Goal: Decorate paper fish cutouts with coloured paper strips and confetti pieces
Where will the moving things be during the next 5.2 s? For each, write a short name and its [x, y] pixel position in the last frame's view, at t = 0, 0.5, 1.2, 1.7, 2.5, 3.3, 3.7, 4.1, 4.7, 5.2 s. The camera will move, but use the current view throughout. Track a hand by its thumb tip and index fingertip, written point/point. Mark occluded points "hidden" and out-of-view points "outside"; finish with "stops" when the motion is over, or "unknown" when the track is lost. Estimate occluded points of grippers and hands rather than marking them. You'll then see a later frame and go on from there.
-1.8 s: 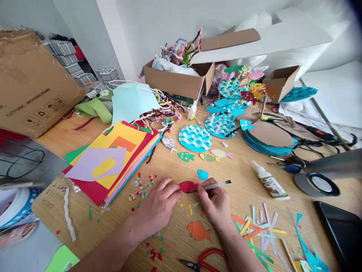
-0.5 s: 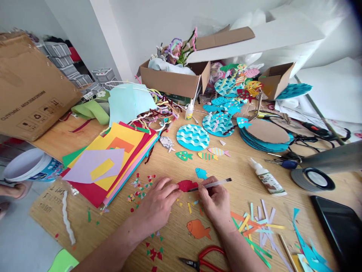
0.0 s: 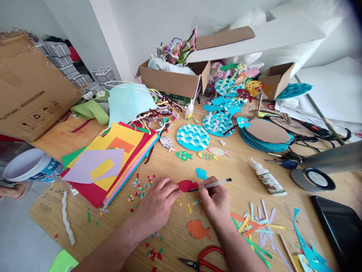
pen with black tip: [210, 185] [211, 184] [232, 194] [237, 202] [227, 187] [226, 184] stops
thin wooden stick: [288, 254] [288, 254] [288, 254] [288, 254] [288, 254] [288, 254] [288, 254] outside [273, 255] [238, 197]
left hand: [168, 200]/[183, 193] [168, 199]/[184, 192] [167, 201]/[183, 196] [166, 201]/[180, 198] [164, 200]/[178, 198] [158, 189]/[174, 184] [155, 187]/[169, 181] [156, 188]/[171, 182] [153, 187]/[167, 178] [153, 183]/[164, 173]
right hand: [198, 185]/[201, 191] [198, 186]/[201, 191] [214, 183]/[214, 186] [233, 195]/[225, 182] [231, 193]/[223, 176] [302, 230]/[291, 221] [320, 247]/[312, 252] [302, 261]/[301, 271] unknown

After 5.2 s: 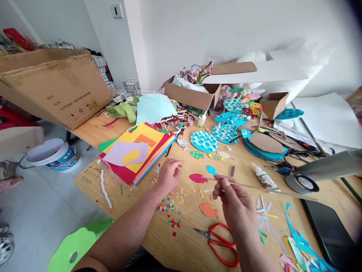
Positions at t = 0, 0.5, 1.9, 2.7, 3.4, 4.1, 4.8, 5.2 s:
thin wooden stick: [243, 185] [245, 199] [259, 206] [275, 217] [244, 212] [230, 194] [229, 189] [229, 205]
left hand: [176, 169]/[186, 163] [184, 174]/[198, 164] [182, 168]/[188, 163] [182, 169]/[190, 163] [180, 169]/[188, 163] [182, 175]/[196, 167] [183, 177]/[197, 171] [181, 176]/[194, 174]
right hand: [223, 180]/[215, 181] [221, 180]/[216, 175] [233, 185]/[229, 181] [248, 188]/[243, 183] [226, 185]/[223, 181] [221, 183]/[216, 179] [207, 187]/[200, 191] [201, 198]/[194, 199]

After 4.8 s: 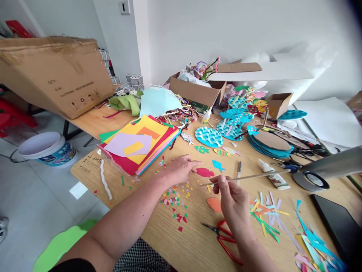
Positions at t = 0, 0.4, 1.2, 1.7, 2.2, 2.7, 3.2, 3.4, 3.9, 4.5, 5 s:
thin wooden stick: [244, 178] [244, 195] [218, 181] [207, 184] [231, 174] [205, 180] [209, 181] [201, 184] [213, 177] [221, 175] [240, 171]
right hand: [218, 177]/[209, 183] [211, 189]/[203, 191] [193, 187]/[189, 191] [187, 191]/[183, 194] [206, 181]/[201, 185] [186, 189]/[183, 194] [189, 189]/[185, 193] [184, 191]/[182, 197] [192, 186]/[188, 192] [196, 184]/[193, 190] [219, 173]/[214, 176]

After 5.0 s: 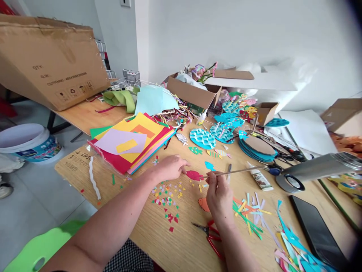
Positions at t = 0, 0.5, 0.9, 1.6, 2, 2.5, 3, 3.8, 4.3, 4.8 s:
thin wooden stick: [232, 172] [221, 170] [227, 172] [227, 173] [222, 169] [222, 169] [219, 184] [207, 184] [224, 162] [216, 160]
right hand: [211, 174]/[207, 177] [205, 173]/[201, 176] [207, 173]/[202, 176] [207, 173]/[201, 175] [205, 173]/[201, 176] [206, 173]/[201, 176] [193, 189]/[188, 194] [184, 190]/[180, 194] [206, 164]/[202, 169] [201, 166]/[197, 171]

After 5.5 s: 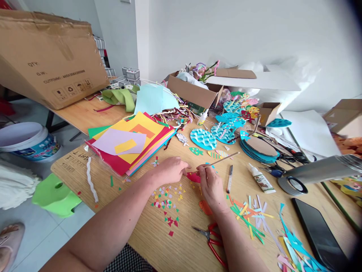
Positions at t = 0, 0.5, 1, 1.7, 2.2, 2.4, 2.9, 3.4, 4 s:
thin wooden stick: [215, 162] [214, 162] [214, 161] [212, 159] [217, 160] [215, 161] [229, 160] [231, 160] [199, 173]
left hand: [180, 171]/[191, 170] [181, 171]/[191, 169] [185, 170]/[190, 172] [189, 170]/[189, 171] [189, 170]/[189, 171] [189, 170]/[189, 171] [189, 171]/[189, 172] [187, 169]/[189, 170] [184, 170]/[188, 170]
right hand: [201, 167]/[197, 172] [200, 168]/[197, 173] [200, 167]/[196, 171] [199, 167]/[196, 173] [203, 166]/[199, 171] [203, 166]/[198, 171] [207, 166]/[202, 173] [207, 170]/[203, 178] [180, 186]/[180, 194]

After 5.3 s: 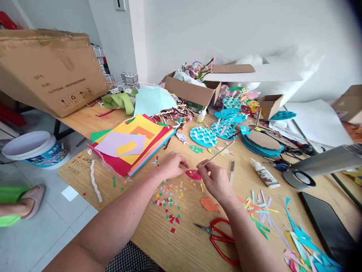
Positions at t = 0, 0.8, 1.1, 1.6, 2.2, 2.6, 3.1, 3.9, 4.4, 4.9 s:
thin wooden stick: [215, 156] [212, 157] [212, 157] [212, 157] [211, 157] [210, 157] [211, 157] [213, 157] [212, 168] [213, 168]
left hand: [184, 168]/[188, 168] [186, 171]/[189, 170] [186, 172]/[189, 170] [186, 171]/[189, 170] [189, 171]/[189, 169] [189, 172]/[191, 161] [188, 172]/[191, 160] [189, 173]/[190, 162] [192, 172]/[190, 163] [187, 160]/[188, 157]
right hand: [200, 165]/[198, 171] [198, 166]/[196, 171] [198, 166]/[197, 171] [199, 166]/[196, 171] [198, 166]/[196, 171] [198, 166]/[195, 172] [199, 166]/[196, 172] [200, 166]/[198, 171] [192, 182]/[190, 191] [186, 183]/[183, 189]

